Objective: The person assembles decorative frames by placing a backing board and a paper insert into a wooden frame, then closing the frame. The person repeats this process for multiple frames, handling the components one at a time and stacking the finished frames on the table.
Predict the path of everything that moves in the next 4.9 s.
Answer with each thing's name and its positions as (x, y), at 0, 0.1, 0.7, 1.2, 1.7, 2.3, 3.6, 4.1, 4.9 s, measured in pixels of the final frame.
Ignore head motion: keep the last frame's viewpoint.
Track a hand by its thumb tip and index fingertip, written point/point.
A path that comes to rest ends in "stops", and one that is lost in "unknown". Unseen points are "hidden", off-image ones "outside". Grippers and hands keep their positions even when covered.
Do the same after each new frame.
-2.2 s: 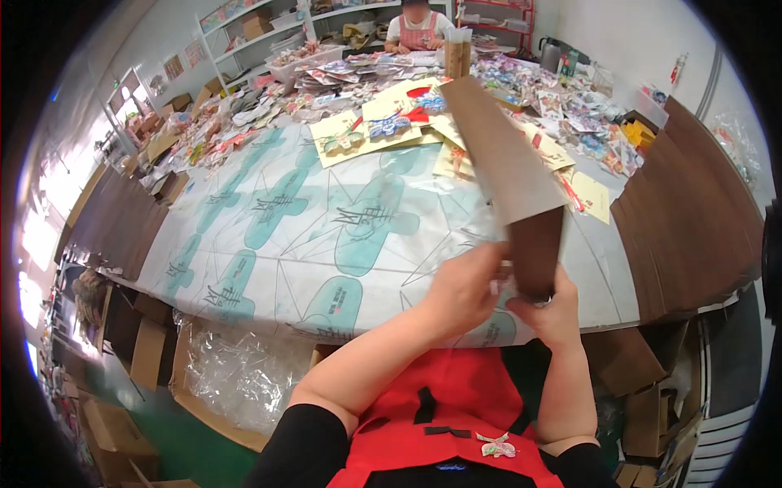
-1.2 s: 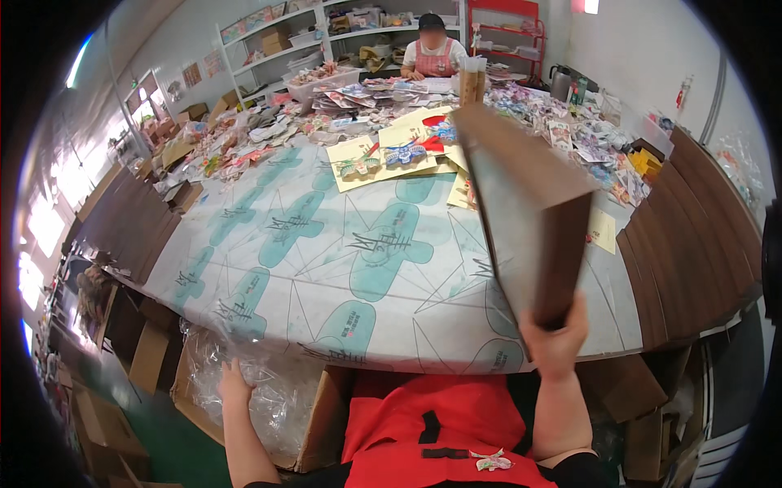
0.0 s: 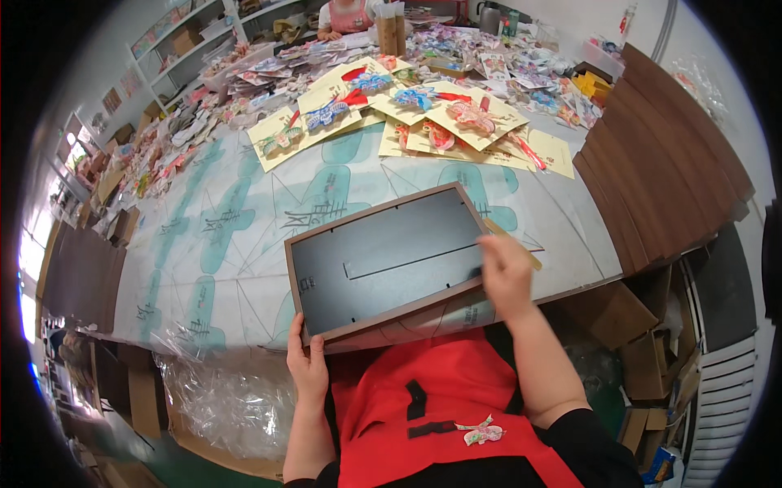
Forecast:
flat wooden stick: (513, 244) (504, 236) (399, 285) (372, 302) (384, 308) (458, 283) (315, 288) (304, 289) (340, 237)
left hand: (317, 335)/(301, 315) (317, 335)/(302, 315) (357, 332)/(339, 300) (364, 330)/(349, 305) (359, 327)/(349, 321) (446, 308)/(438, 282) (308, 301)/(296, 281) stops
right hand: (485, 252)/(483, 241) (511, 238)/(513, 230) (410, 283)/(424, 281) (379, 298)/(396, 295) (402, 305)/(413, 304) (465, 279)/(481, 278) (332, 290)/(324, 283) (328, 290)/(314, 284) (364, 246)/(351, 231)

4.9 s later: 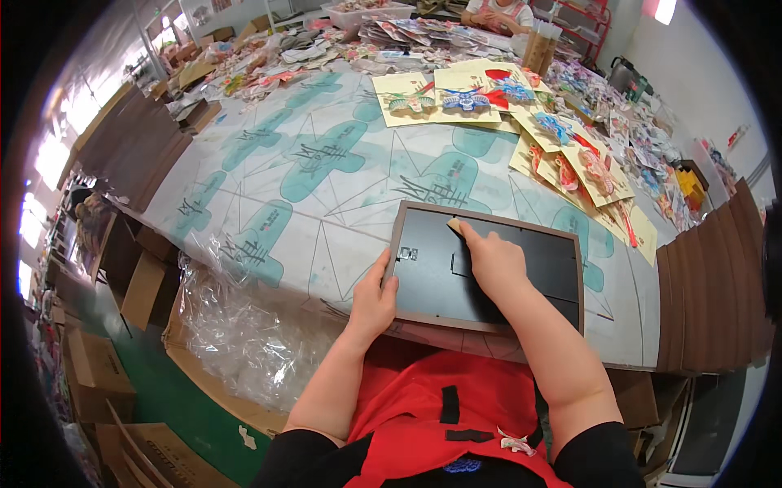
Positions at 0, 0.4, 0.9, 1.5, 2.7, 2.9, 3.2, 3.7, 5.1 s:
brown wooden picture frame: (486, 268) (488, 268) (486, 269) (487, 269) (486, 274) (490, 273) (488, 276) (489, 278) (504, 268)
black backing board: (486, 268) (488, 267) (486, 268) (490, 267) (486, 274) (490, 273) (488, 276) (489, 278) (504, 268)
flat wooden stick: (458, 228) (489, 230) (522, 237) (576, 255) (541, 260) (544, 271) (542, 265) (523, 208) (545, 312)
left hand: (392, 279)/(386, 251) (390, 277)/(385, 249) (388, 276)/(385, 249) (408, 252)/(404, 230) (437, 246)/(421, 218) (446, 228)/(434, 204) (432, 233)/(421, 211) (426, 230)/(422, 212) (482, 329)/(486, 291)
right hand: (474, 247)/(466, 226) (500, 242)/(495, 227) (531, 252)/(528, 238) (575, 261)/(579, 251) (540, 268)/(556, 274) (548, 282)/(556, 290) (540, 274)/(547, 285) (522, 218)/(534, 226) (557, 319)/(557, 321)

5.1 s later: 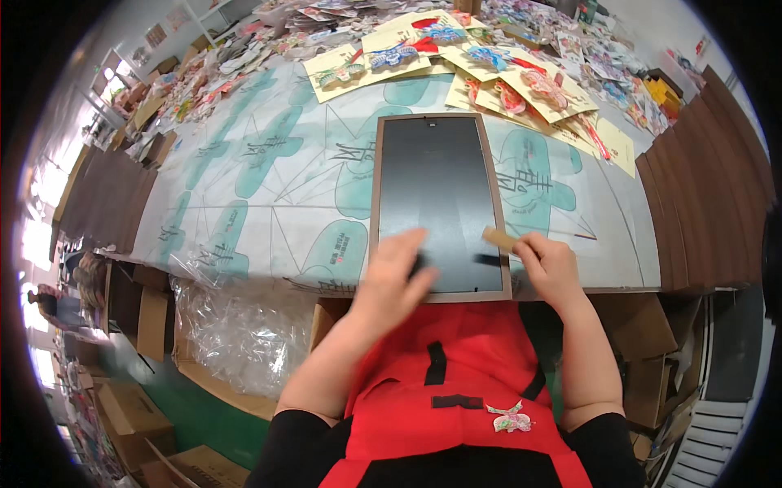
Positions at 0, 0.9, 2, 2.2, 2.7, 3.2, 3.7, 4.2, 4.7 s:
flat wooden stick: (503, 242) (496, 291) hidden hidden hidden hidden hidden hidden hidden
left hand: (432, 274)/(422, 233) (472, 305)/(469, 290) (345, 241)/(332, 223) stops
right hand: (517, 247)/(521, 250) (513, 293)/(526, 293) (529, 172)/(529, 166) (528, 173)/(528, 168) (524, 175)/(524, 169) stops

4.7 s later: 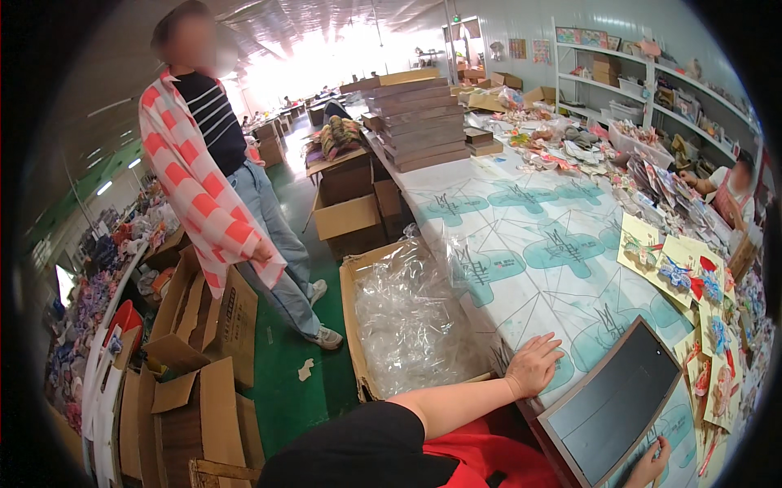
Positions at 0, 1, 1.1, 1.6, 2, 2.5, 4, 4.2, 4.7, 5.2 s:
black backing board: (611, 401) (611, 401) (611, 401) (611, 401) (611, 401) (622, 407) (582, 322) (562, 316) stops
left hand: (553, 363)/(561, 353) (551, 362)/(559, 355) (551, 362)/(559, 355) (547, 364)/(557, 355) (568, 378)/(573, 366) (580, 384)/(586, 369) (602, 286)/(610, 273) (673, 349)/(677, 341) (679, 368)/(672, 357) (681, 374)/(676, 364)
right hand: (659, 442)/(662, 439) (657, 444)/(661, 439) (657, 442)/(661, 437) (655, 447)/(659, 443) (656, 445)/(658, 441) (634, 442)/(647, 430) (649, 435)/(650, 429) stops

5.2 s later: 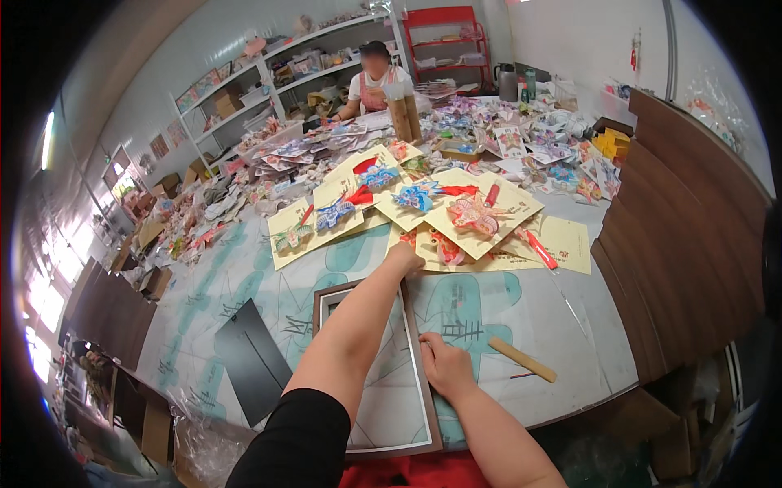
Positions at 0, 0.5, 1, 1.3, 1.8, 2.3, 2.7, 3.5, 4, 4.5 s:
brown wooden picture frame: (381, 368) (371, 369) (369, 371) stops
cream card with red goldfish kite: (458, 253) (417, 184) (292, 392) (334, 416) (347, 416) (360, 390) (318, 419) (231, 442) (185, 448) (228, 440)
left hand: (420, 260)/(408, 259) (378, 162)/(388, 167) (180, 255)/(197, 250) (214, 355)/(209, 337) (333, 452)/(332, 441) (243, 456)/(231, 444) (281, 447)/(284, 424) outside/(216, 434) (229, 481)/(229, 460) (229, 481)/(238, 462)
right hand: (423, 346)/(423, 342) (424, 344)/(424, 342) (457, 374)/(414, 355) (388, 442)/(383, 413) (391, 442)/(391, 420) (402, 428)/(404, 401) (385, 447)/(386, 419) (311, 485)/(292, 459) (313, 441)/(306, 406) (311, 443)/(302, 423)

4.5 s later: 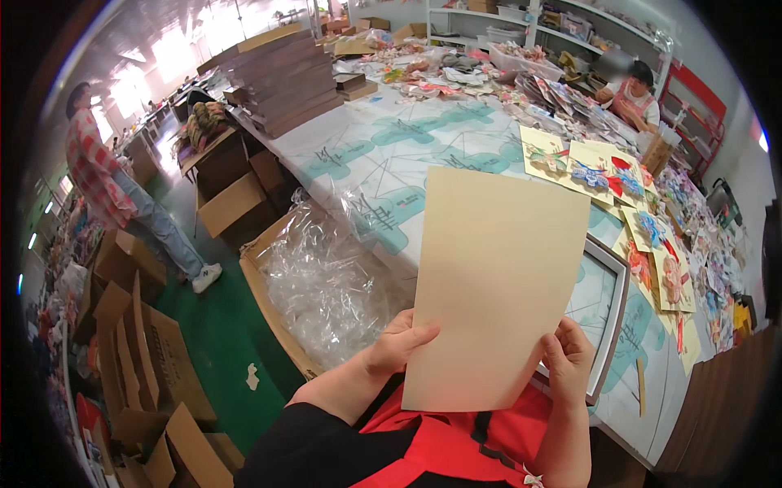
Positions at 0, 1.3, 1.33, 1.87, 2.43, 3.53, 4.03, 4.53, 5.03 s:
cream card with red goldfish kite: (495, 287) (625, 348) (629, 347) (614, 335) (619, 337) (582, 317) (575, 311) stops
left hand: (425, 324)/(453, 310) (426, 283)/(429, 269) (439, 288)/(442, 274) (503, 285)/(507, 272) (505, 287)/(509, 275) (502, 289)/(507, 280) stops
right hand: (545, 338)/(548, 317) (643, 355)/(634, 343) (641, 353)/(633, 340) (627, 345)/(617, 334) (634, 343)/(624, 332) (619, 320)/(616, 315) (610, 319)/(615, 311) (589, 356)/(603, 334) (565, 373)/(590, 346)

